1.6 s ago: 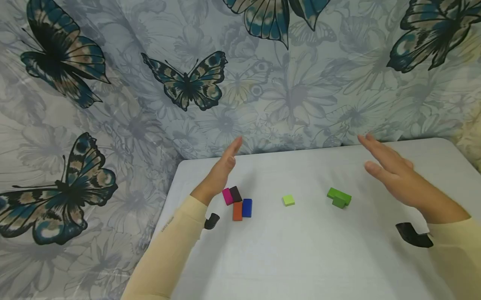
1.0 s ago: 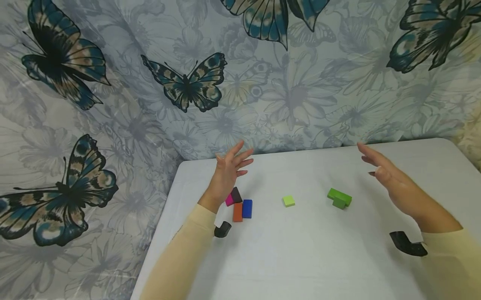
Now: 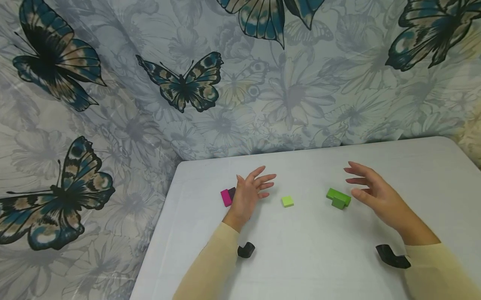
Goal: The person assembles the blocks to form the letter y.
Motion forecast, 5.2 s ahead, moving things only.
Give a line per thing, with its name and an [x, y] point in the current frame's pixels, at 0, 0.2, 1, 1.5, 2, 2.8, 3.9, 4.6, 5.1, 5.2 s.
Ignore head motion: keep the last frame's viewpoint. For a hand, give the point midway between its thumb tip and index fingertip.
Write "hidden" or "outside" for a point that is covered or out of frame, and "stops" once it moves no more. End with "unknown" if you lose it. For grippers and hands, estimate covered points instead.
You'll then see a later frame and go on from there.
shorter green block: [339, 203] [339, 203] [339, 203] [338, 201] [340, 200] [338, 200] [313, 183] [296, 189] stops
left hand: [260, 170] [265, 175] [291, 193] [293, 202] stops
right hand: [357, 177] [352, 182] [345, 196] [349, 196] [352, 194] [350, 192] [325, 175] [307, 181] [308, 185] [308, 186]

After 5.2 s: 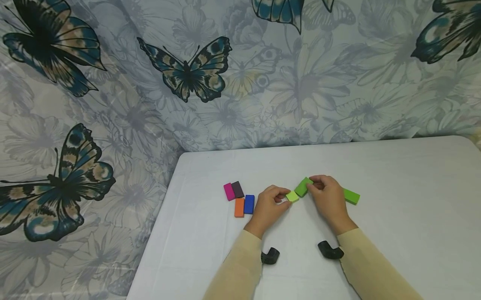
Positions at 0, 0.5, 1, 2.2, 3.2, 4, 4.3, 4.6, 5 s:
left hand: [298, 198] [297, 197] [296, 196] [299, 197] [310, 213] stops
right hand: [316, 182] [313, 183] [312, 184] [314, 180] [356, 168] [356, 188] [357, 192] [362, 189] [359, 188]

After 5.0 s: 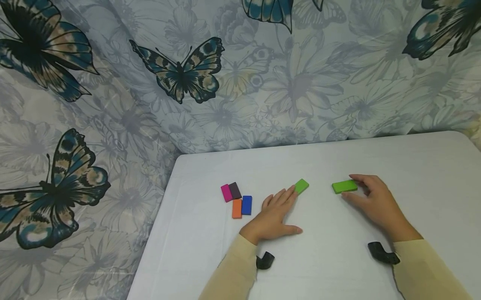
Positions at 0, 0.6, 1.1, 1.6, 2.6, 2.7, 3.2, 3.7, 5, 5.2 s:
longer green block: [345, 187] [346, 185] [345, 184] [341, 180] [329, 174] [326, 174] [324, 174] [317, 174] [313, 176] [313, 175]
right hand: [355, 185] [353, 183] [352, 183] [348, 179] [337, 174] [336, 174] [336, 173] [329, 173] [322, 172] [321, 173]

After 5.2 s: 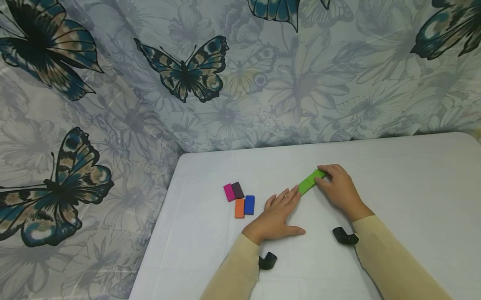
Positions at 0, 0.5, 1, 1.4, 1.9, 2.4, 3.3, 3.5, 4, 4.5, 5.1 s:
blue block: [250, 205] [250, 205] [250, 205] [250, 205] [250, 205] [250, 205] [251, 207] [251, 205] [253, 200] [256, 197] [263, 193]
left hand: [310, 212] [311, 210] [298, 194] [282, 181] [254, 178] [253, 186] [261, 207] [262, 206] [263, 200] [265, 197] [273, 194]
right hand: [325, 173] [326, 173] [331, 171] [330, 183] [307, 204] [301, 214] [302, 215] unknown

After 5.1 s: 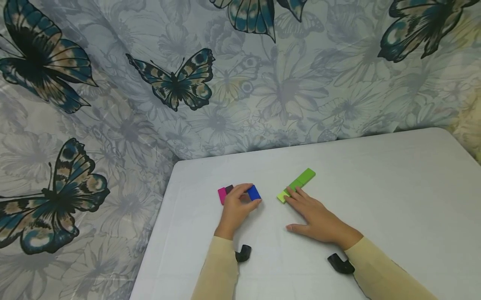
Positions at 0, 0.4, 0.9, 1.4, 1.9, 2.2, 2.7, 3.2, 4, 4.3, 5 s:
blue block: [254, 193] [260, 192] [258, 194] [261, 186] [265, 182] [267, 181] [271, 182] [276, 183] stops
left hand: [264, 193] [268, 192] [264, 194] [267, 186] [271, 182] [274, 181] [277, 181] [282, 183] [281, 184] [281, 184] [271, 180]

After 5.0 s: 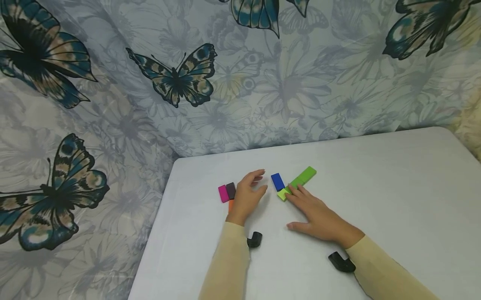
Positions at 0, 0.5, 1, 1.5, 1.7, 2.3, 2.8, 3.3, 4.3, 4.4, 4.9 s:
pink block: [223, 193] [223, 193] [223, 193] [223, 192] [223, 192] [221, 189] [217, 186] [220, 183] [241, 176] [244, 175] [259, 171]
left hand: [272, 178] [246, 178] [226, 183] [230, 189] [231, 191] [229, 188] [224, 184] [226, 183] [247, 176] [250, 174] [266, 170]
right hand: [292, 209] [292, 208] [287, 204] stops

